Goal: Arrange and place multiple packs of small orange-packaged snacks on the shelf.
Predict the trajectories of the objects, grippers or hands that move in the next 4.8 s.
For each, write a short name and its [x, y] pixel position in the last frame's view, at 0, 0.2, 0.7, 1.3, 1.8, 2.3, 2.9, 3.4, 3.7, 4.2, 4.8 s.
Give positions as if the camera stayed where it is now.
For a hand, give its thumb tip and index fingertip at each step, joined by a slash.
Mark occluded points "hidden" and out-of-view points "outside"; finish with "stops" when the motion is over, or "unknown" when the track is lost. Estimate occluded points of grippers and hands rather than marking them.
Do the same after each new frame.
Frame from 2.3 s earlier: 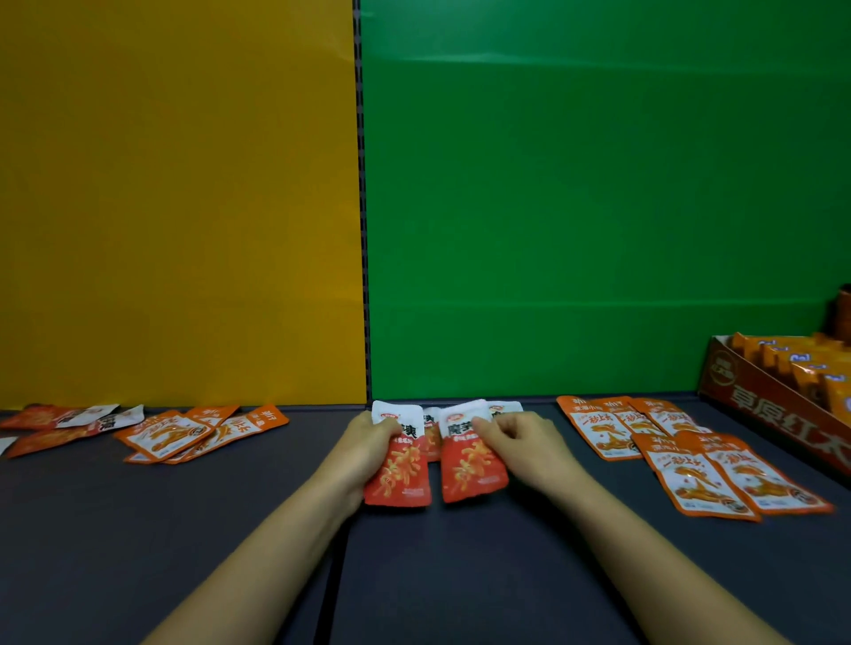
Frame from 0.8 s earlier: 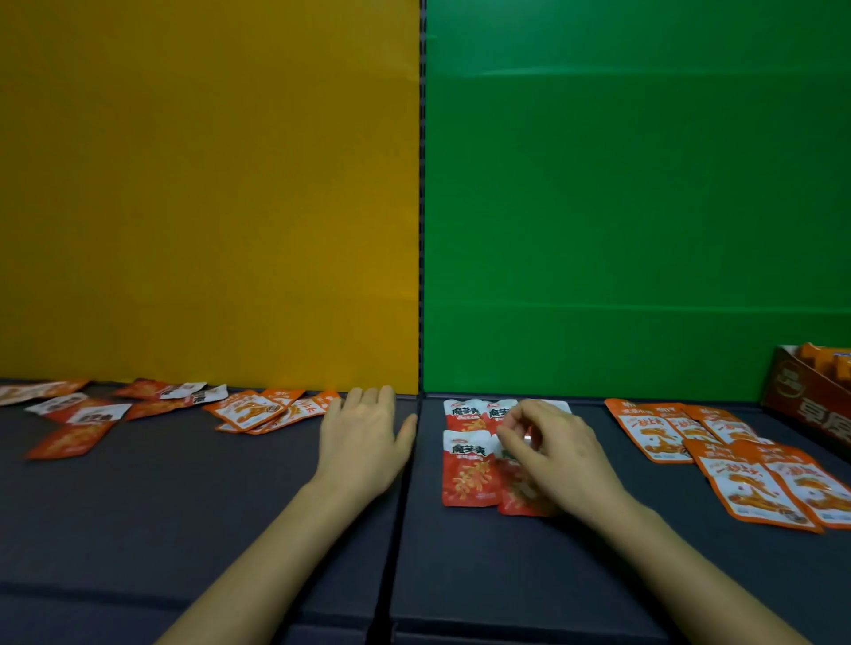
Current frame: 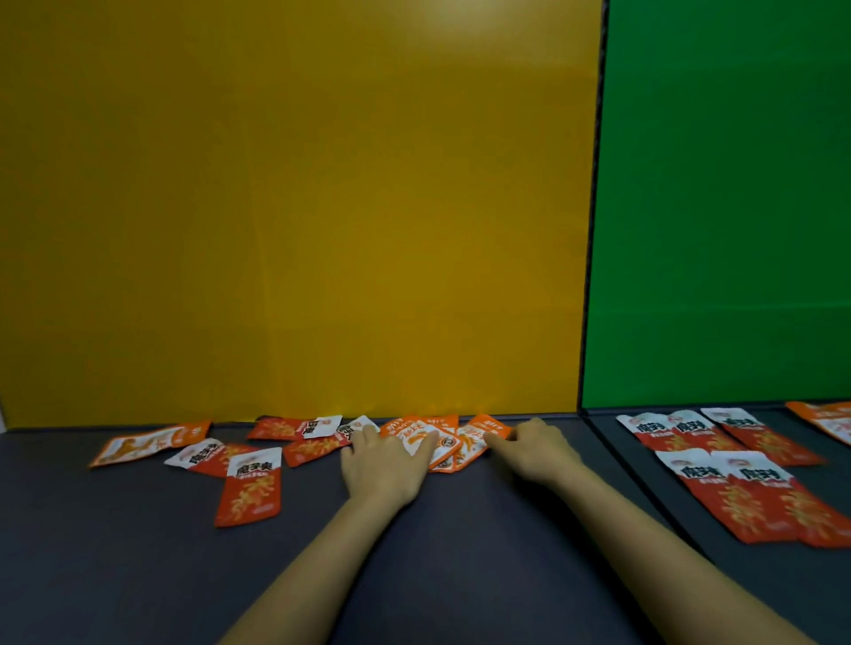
orange and white snack packet: [472, 442] [471, 442] [472, 440] [467, 433] [635, 422] outside outside outside stops
orange and white snack packet: [423, 438] [417, 433] [428, 447] [418, 440] [467, 435] outside outside outside outside outside outside
orange and white snack packet: [440, 426] [443, 444] [448, 448] [444, 445] [493, 419] outside outside outside outside outside outside
left hand: [432, 429]/[389, 443] [448, 428]/[386, 424] [464, 444]/[409, 419] [467, 428]/[424, 415] [496, 391]/[492, 413] outside outside outside outside outside outside
right hand: [479, 429]/[508, 450] [472, 417]/[514, 424] [459, 431]/[500, 421] [459, 422]/[473, 413] [600, 407]/[603, 394] outside outside outside outside outside outside

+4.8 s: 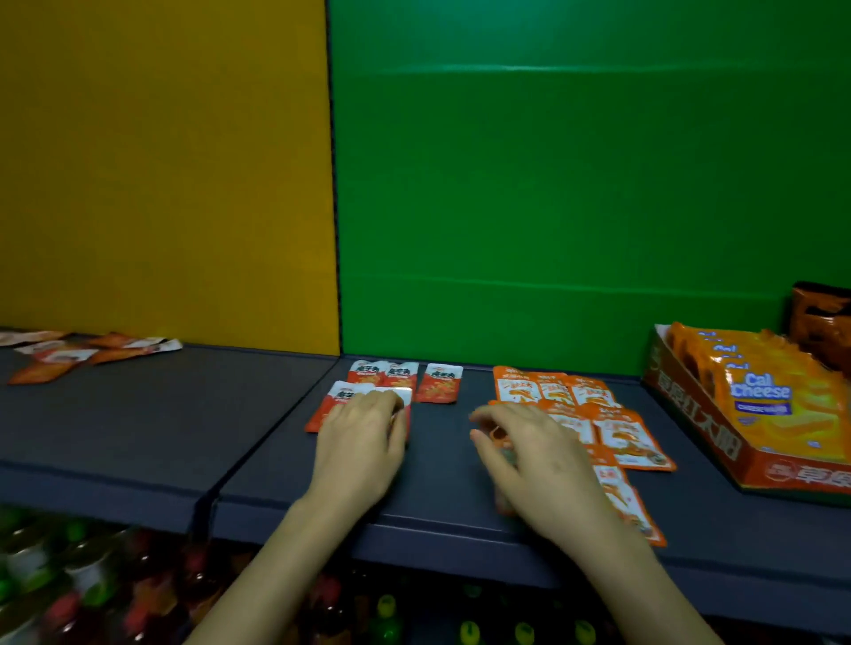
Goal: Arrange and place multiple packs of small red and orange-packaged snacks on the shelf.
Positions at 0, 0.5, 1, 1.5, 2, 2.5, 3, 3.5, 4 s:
orange and white snack packet: [27, 338] [27, 338] [27, 338] [27, 338] [31, 334] [30, 342] outside outside [77, 333]
red and white snack packet: [51, 366] [51, 366] [51, 366] [52, 368] [58, 372] [97, 336] [113, 336] [142, 340] [155, 355]
left hand: [402, 410]/[397, 419] outside outside outside [27, 339]/[34, 337] [30, 345]/[42, 329] [2, 355]/[18, 343] outside [93, 332]/[85, 336]
right hand: [471, 426]/[463, 422] [81, 416]/[99, 399] [5, 380]/[36, 383] [7, 353]/[80, 349] [18, 364]/[69, 351] [74, 328]/[94, 326] [92, 326]/[110, 325] [117, 328]/[143, 333] [135, 338]/[160, 348]

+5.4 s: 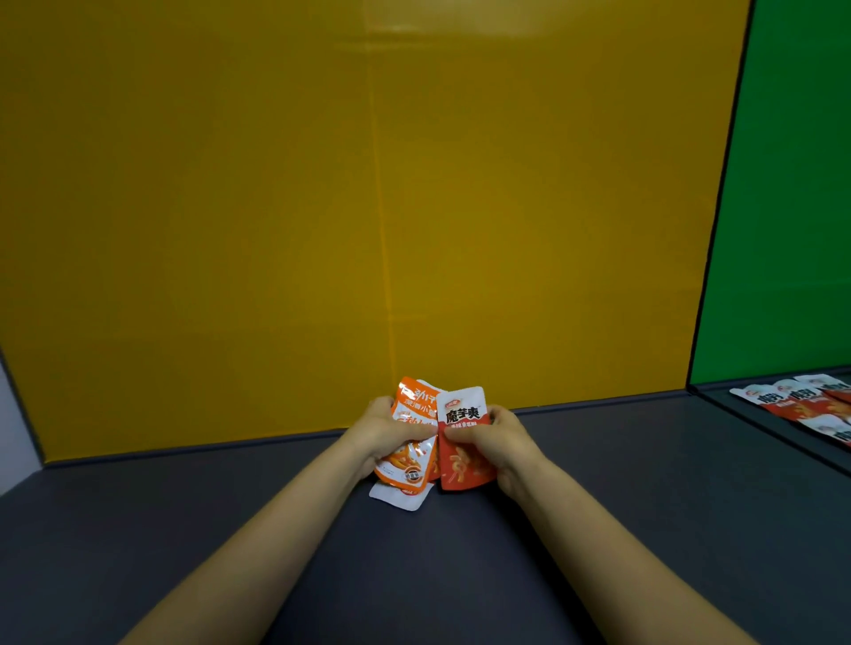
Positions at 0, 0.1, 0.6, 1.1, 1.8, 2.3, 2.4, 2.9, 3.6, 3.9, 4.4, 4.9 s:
orange and white snack packet: [411, 436] [412, 433] [392, 451] [413, 472] [755, 475] outside outside outside outside outside outside outside
red and white snack packet: [464, 439] [463, 441] [545, 428] [536, 429] outside outside outside outside outside outside outside outside
red and white snack packet: hidden hidden [509, 418] [499, 416] outside outside outside outside outside outside stops
red and white snack packet: hidden hidden [436, 420] hidden hidden hidden hidden hidden hidden hidden hidden outside
red and white snack packet: [404, 489] [404, 489] [404, 489] [549, 468] [843, 425] outside outside outside outside outside outside outside
left hand: [439, 428]/[427, 420] [438, 425]/[433, 416] [422, 439]/[415, 436] [441, 474]/[414, 440] [766, 448]/[758, 447] outside outside outside outside outside outside outside
right hand: [442, 432]/[459, 414] [441, 436]/[449, 418] [515, 420]/[512, 403] [511, 419]/[514, 408] outside outside outside outside outside outside outside outside

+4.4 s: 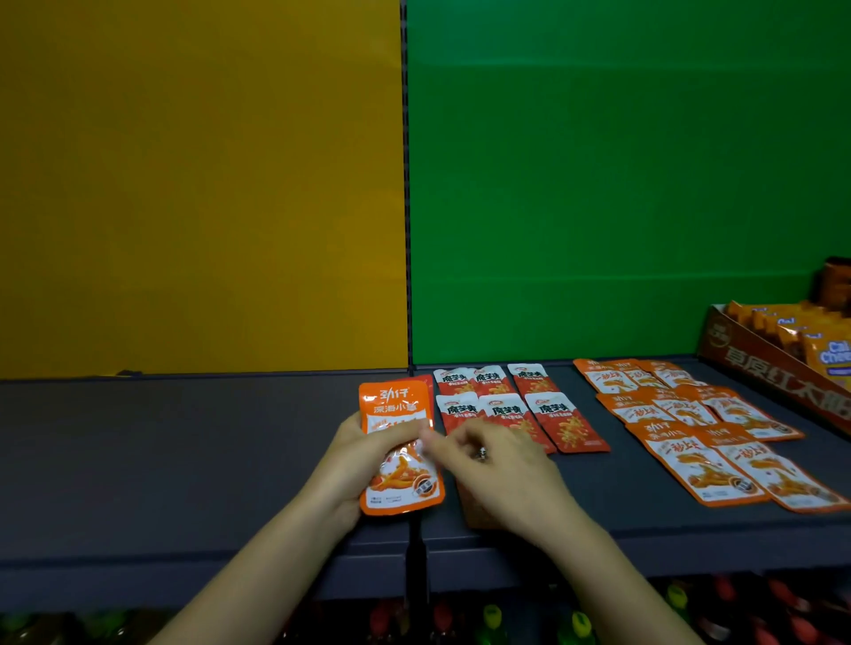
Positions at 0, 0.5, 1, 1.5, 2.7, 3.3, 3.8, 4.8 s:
orange and white snack packet: [399, 446] [496, 441] [808, 428] [829, 466] outside stops
red and white snack packet: hidden [457, 467] [681, 430] [729, 446] [554, 465] [589, 482] stops
red and white snack packet: [428, 392] [558, 391] [692, 389] [726, 397] [463, 440] [542, 459] [611, 443] [603, 474]
left hand: [430, 422]/[422, 416] [471, 381]/[509, 406] [667, 398]/[679, 404] [714, 410]/[708, 421] [460, 412]/[469, 421] [556, 435]/[553, 429] [554, 393]/[543, 396] [557, 492]/[499, 435]
right hand: [420, 426]/[444, 454] [503, 439]/[505, 471] [816, 421]/[838, 465] [833, 453]/outside [556, 440]/[596, 469] [569, 404]/[533, 358] [624, 434]/[624, 427] [617, 453]/[600, 424]

